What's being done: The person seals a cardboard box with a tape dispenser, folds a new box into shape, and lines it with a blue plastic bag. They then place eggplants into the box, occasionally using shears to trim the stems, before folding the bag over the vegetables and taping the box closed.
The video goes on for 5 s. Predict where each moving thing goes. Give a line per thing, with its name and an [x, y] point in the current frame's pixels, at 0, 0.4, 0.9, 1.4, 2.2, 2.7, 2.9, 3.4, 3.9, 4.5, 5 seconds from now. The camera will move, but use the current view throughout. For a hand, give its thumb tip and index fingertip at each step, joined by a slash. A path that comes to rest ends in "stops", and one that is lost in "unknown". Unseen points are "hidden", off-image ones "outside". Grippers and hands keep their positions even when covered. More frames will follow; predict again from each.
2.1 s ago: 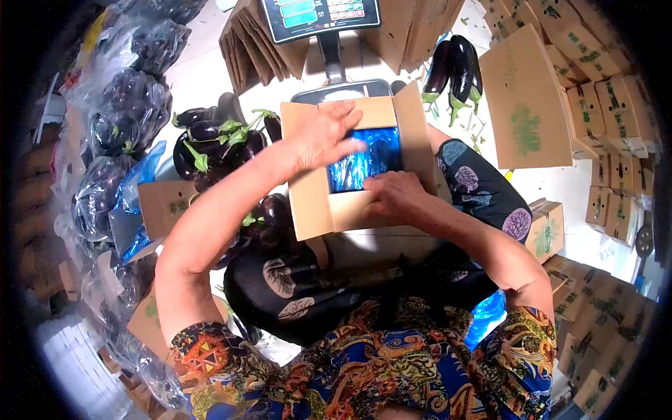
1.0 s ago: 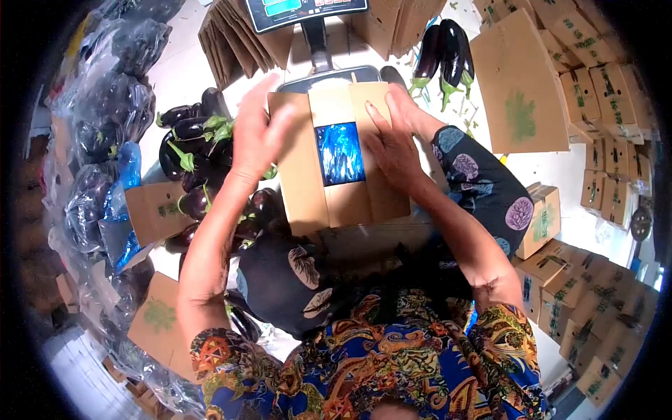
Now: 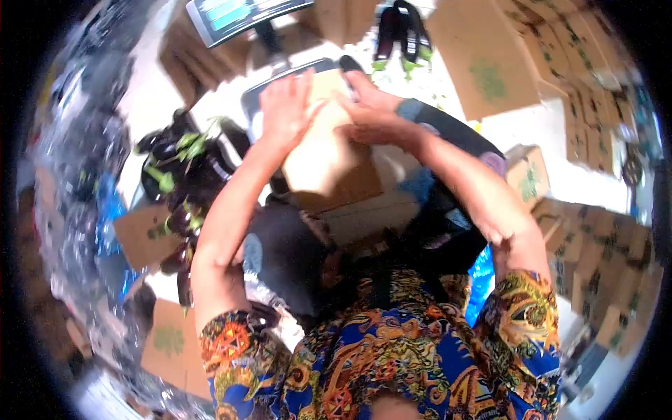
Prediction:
cardboard box with blue liner and green print: [323, 142] [331, 147] [333, 145] [320, 143] [334, 157] [316, 150] [314, 149] [314, 149] [314, 149] [328, 141] [317, 141]
yellow tape dispenser: hidden [455, 132] [453, 127] [461, 111] [290, 120] [273, 122] [270, 129] [273, 133] [279, 133] stops
left hand: [323, 102]/[307, 74] [318, 91]/[310, 71] [312, 90]/[308, 72] [310, 88]/[305, 72] [309, 92]/[303, 74] [216, 126]/[256, 115] [242, 128]/[268, 127] [269, 134]/[277, 133] [248, 160]/[258, 168] [283, 140]/[279, 141] [308, 98]/[301, 76]
right hand: [340, 113]/[336, 102] [485, 148]/[490, 148] [458, 139]/[462, 120] [458, 122]/[464, 116] [320, 138]/[311, 95] [309, 141]/[298, 99] [308, 141]/[297, 105] [321, 140]/[305, 103] [329, 139]/[310, 103] [326, 139]/[306, 105] [338, 136]/[312, 108]

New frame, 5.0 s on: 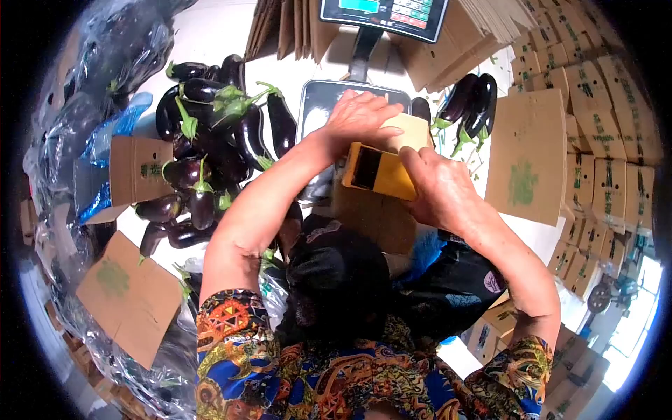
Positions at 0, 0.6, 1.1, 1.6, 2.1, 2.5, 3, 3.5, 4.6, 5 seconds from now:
cardboard box with blue liner and green print: [380, 178] [384, 180] [375, 185] [364, 177] [371, 176] [365, 169] [347, 161] [331, 154] [329, 160] [343, 159]
yellow tape dispenser: [380, 172] [448, 187] [437, 189] [408, 201] [416, 204] [403, 201] [352, 151] [294, 141] [407, 179] [400, 181]
left hand: [394, 134]/[396, 109] [395, 131]/[397, 110] [389, 126]/[392, 104] [399, 125]/[396, 106] [396, 128]/[394, 112] [331, 135]/[351, 147] [304, 116]/[319, 124] [284, 125]/[294, 123] [280, 132]/[278, 133] [301, 132]/[320, 139]
right hand: [415, 193]/[410, 158] [461, 206]/[467, 183] [439, 203]/[446, 173] [410, 217]/[421, 191] [424, 224]/[438, 200] [401, 219]/[418, 193] [369, 176]/[382, 150] [309, 165]/[321, 132] [418, 197]/[421, 173] [410, 199]/[414, 174]

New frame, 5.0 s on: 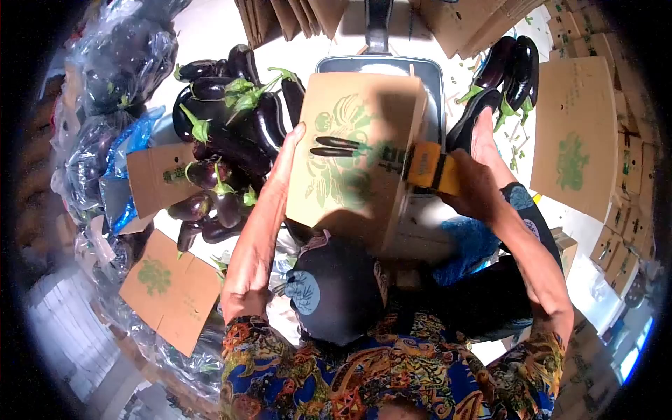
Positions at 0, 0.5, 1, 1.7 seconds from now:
cardboard box with blue liner and green print: [355, 157] [379, 132] [350, 121] [346, 124]
yellow tape dispenser: [433, 170] [415, 130] [361, 113] [469, 173]
left hand: [309, 126]/[336, 128] [326, 78]/[334, 85] [327, 55]/[319, 60] [323, 54]/[315, 64]
right hand: [444, 191]/[449, 162] [435, 164]/[450, 134] [390, 144]/[402, 100] [476, 187]/[484, 169]

